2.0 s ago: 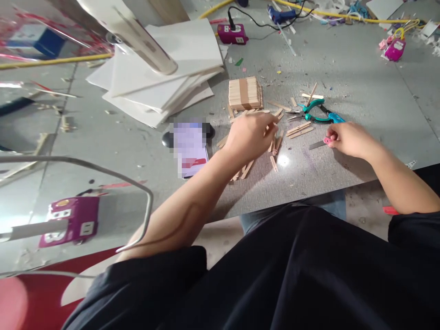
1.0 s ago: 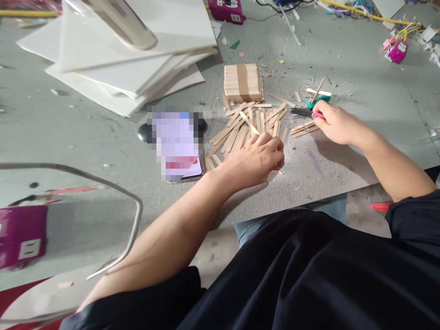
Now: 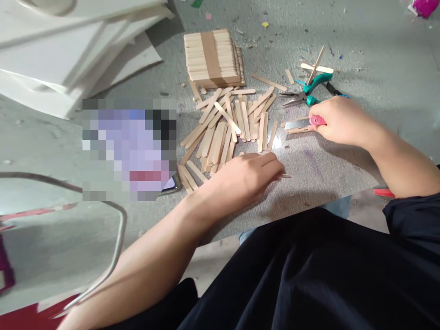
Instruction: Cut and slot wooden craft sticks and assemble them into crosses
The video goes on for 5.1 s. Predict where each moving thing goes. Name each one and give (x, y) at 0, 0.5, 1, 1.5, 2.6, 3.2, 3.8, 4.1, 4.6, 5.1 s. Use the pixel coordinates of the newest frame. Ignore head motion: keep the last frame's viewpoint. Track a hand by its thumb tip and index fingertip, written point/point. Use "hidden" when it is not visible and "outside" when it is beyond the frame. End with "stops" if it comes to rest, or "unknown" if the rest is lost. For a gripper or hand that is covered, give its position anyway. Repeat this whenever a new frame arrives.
pink utility knife: (312, 121) (318, 120) (318, 115) (318, 116) (330, 94) (304, 147) (310, 134) (307, 135) (368, 53) (367, 53)
short notched wooden stick: (282, 176) (282, 162) (281, 160) (281, 160) (286, 163) (280, 156) (282, 150) (283, 152) (341, 60) (353, 59)
left hand: (276, 173)/(280, 178) (277, 164)/(276, 168) (274, 162)/(279, 163) (275, 163)/(279, 164) (275, 164)/(280, 163) (271, 157)/(274, 156) (272, 154)/(272, 152) (273, 156)/(275, 153) (264, 150)/(270, 150) (272, 153)/(268, 151)
right hand: (313, 125)/(316, 127) (318, 127)/(325, 131) (315, 125)/(324, 125) (312, 124)/(324, 127) (305, 108)/(343, 109) (284, 157)/(315, 152) (292, 148)/(297, 155) (290, 149)/(306, 153) (353, 59)/(373, 70) (349, 60)/(369, 71)

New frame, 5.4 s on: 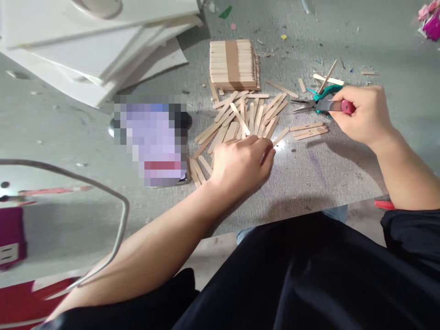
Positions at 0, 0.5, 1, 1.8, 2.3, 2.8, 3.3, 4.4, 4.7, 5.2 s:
pink utility knife: (343, 106) (345, 107) (338, 115) (301, 180) (301, 152) (302, 179) (356, 191) (334, 174) (345, 171) (361, 174)
wooden craft stick: (280, 138) (280, 148) (281, 159) (285, 177) (288, 148) (287, 180) (343, 195) (322, 177) hidden hidden
left hand: (271, 150)/(267, 150) (268, 156)/(261, 159) (262, 160)/(264, 162) (268, 170)/(273, 170) (244, 146)/(255, 145) (250, 148)/(260, 147) (253, 148)/(262, 148) (275, 155)/(283, 155) (284, 173)/(294, 175) (327, 212)/(327, 207)
right hand: (328, 112)/(338, 113) (326, 108)/(337, 114) (327, 116)/(326, 119) (299, 177)/(300, 179) (307, 150)/(299, 148) (302, 169)/(298, 168) (352, 182)/(344, 185) (335, 167)/(328, 166) (346, 165)/(339, 164) (365, 169)/(354, 170)

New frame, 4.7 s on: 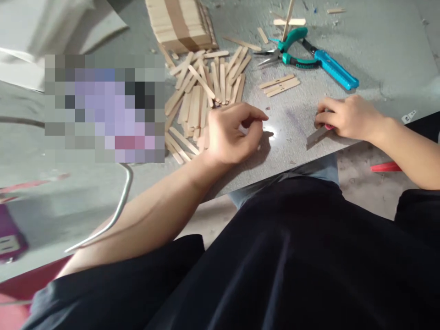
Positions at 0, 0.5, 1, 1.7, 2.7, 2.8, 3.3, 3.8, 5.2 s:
pink utility knife: (327, 128) (344, 130) (354, 121) (294, 113) (283, 97) (283, 100) (285, 104) (285, 109) hidden
wooden craft stick: hidden hidden hidden (271, 116) (242, 113) (240, 112) (247, 105) (254, 113) (270, 102)
left hand: (257, 129)/(268, 130) (317, 175)/(318, 171) unknown
right hand: (327, 121)/(321, 123) (346, 122)/(337, 127) (353, 118)/(345, 117) (275, 120)/(280, 124) (275, 107)/(281, 110) (274, 110)/(281, 111) (286, 105)/(286, 121) (283, 115)/(274, 125) unknown

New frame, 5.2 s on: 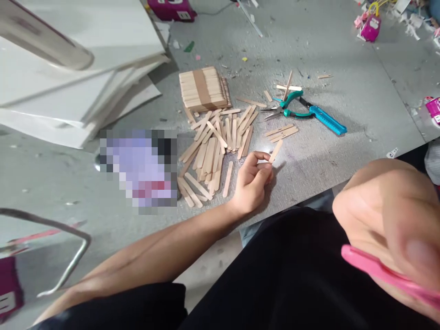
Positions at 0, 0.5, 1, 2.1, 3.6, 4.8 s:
pink utility knife: hidden hidden hidden (276, 147) (276, 152) (284, 151)
wooden craft stick: (275, 152) (277, 154) (279, 156) (268, 142) (271, 146) (271, 160)

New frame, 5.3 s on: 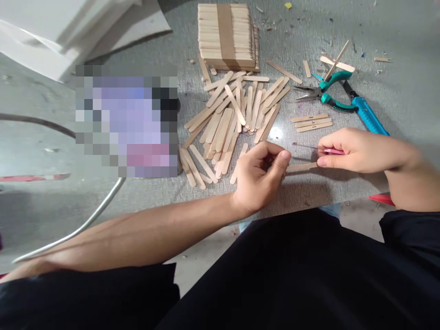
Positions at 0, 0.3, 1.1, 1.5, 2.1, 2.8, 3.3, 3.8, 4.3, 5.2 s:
pink utility knife: (324, 149) (328, 134) (301, 154) (299, 153) (300, 157) (303, 163) (304, 148) (302, 150) stops
wooden craft stick: (300, 168) (306, 157) (301, 143) (302, 142) (300, 145) (306, 152) (306, 143) (305, 143) (304, 142) (306, 145)
left hand: (293, 149)/(283, 161) (306, 161)/(299, 168) (294, 153)/(298, 166) (295, 153)/(294, 170) (292, 161)/(286, 182) (293, 167)/(288, 184) (293, 158)/(292, 169) (293, 159)/(291, 173) stops
right hand: (316, 162)/(331, 165) (311, 143)/(329, 150) (304, 157)/(311, 165) (302, 157)/(306, 161) (300, 158)/(314, 174) (311, 164)/(316, 179) (308, 153)/(315, 169) (306, 153)/(316, 169) (306, 154)/(311, 166) (309, 156)/(317, 174)

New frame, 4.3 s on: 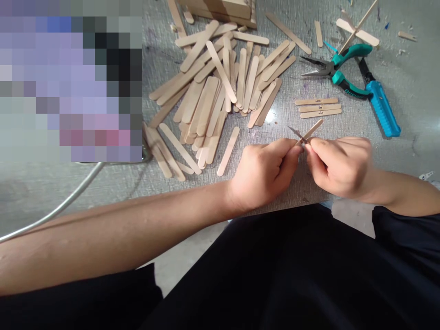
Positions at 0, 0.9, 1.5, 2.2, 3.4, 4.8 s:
pink utility knife: (306, 142) (307, 145) (305, 150) (317, 138) (316, 142) (327, 144)
wooden craft stick: (309, 132) (311, 136) (309, 144) (298, 131) (307, 130) (313, 120)
left hand: (295, 151)/(291, 166) (295, 152)/(290, 166) (294, 158)/(290, 171) (289, 142)/(297, 152) (296, 145)/(303, 152) (305, 139)/(284, 166)
right hand: (312, 146)/(315, 160) (314, 149)/(322, 171) (312, 155)/(314, 172) (315, 141)/(308, 133) (310, 143)/(313, 151) (320, 147)/(308, 136)

